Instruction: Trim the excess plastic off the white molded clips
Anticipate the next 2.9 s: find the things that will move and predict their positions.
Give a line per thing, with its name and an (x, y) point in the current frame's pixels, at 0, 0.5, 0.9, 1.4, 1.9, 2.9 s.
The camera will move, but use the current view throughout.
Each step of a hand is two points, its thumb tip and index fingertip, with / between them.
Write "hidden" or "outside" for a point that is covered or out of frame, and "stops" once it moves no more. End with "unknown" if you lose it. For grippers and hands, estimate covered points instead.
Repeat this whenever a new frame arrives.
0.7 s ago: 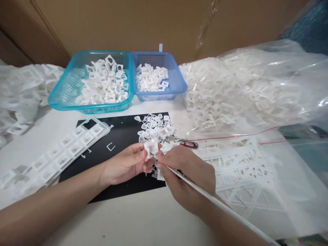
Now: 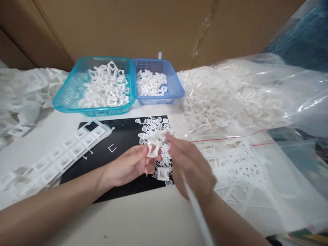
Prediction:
long white craft knife: (196, 206) (237, 152) (243, 153) (246, 162) (219, 173) (215, 154)
white square molded clip: (153, 150) (144, 122) hidden hidden hidden hidden
left hand: (148, 143)/(156, 157) (146, 124)/(147, 128) (158, 141)/(157, 131) (163, 128)/(171, 135) (161, 137)/(167, 147) (162, 141)/(168, 143)
right hand: (172, 152)/(164, 148) (194, 132)/(192, 131) (195, 134)/(192, 133) (195, 142)/(194, 142) (172, 152)/(169, 151) (177, 143)/(175, 145)

